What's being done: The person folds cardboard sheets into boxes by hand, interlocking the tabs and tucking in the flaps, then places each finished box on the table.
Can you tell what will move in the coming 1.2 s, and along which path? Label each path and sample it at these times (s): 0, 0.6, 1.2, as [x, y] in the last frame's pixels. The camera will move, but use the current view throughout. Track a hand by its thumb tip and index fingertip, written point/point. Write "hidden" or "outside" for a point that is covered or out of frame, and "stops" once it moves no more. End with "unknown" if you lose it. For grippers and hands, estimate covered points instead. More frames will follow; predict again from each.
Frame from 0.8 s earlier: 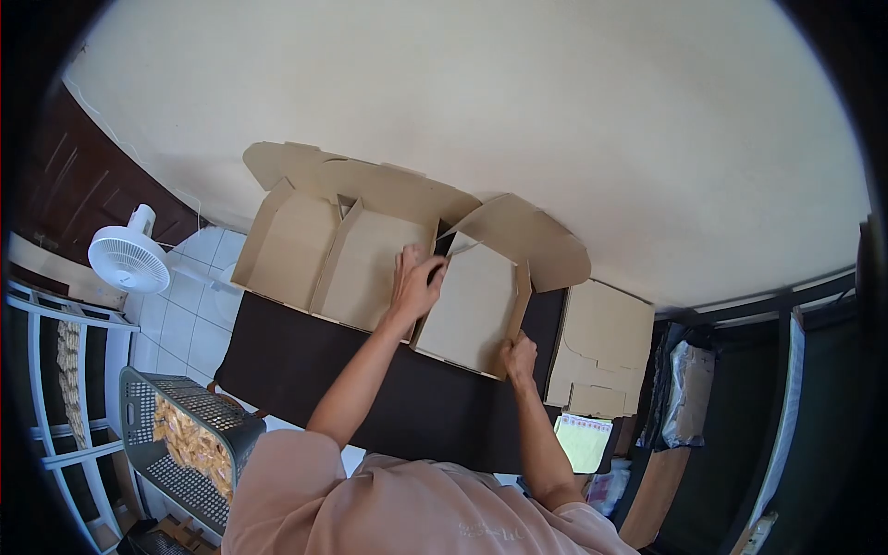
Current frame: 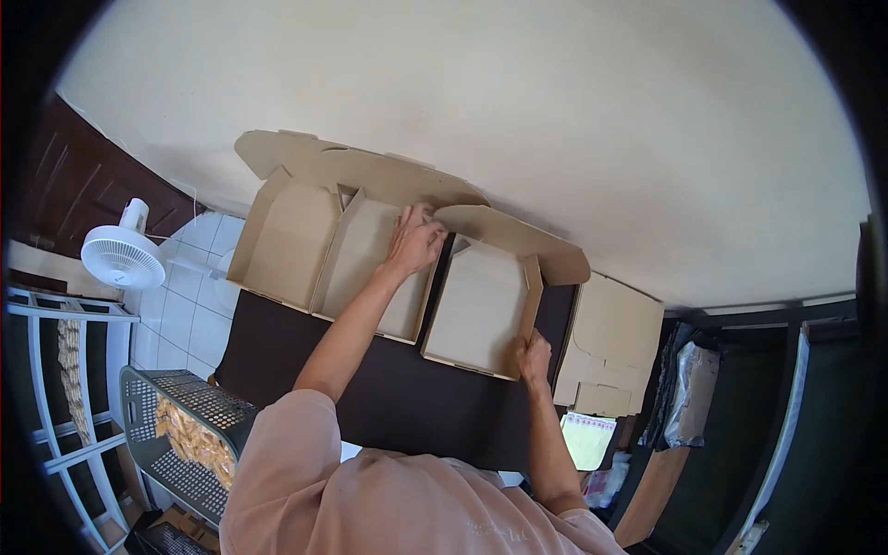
left hand: [442, 235]/[443, 228] [441, 290]/[439, 272] [459, 375]/[461, 363]
right hand: [524, 337]/[525, 335] [515, 322]/[524, 323] [563, 244]/[573, 245]

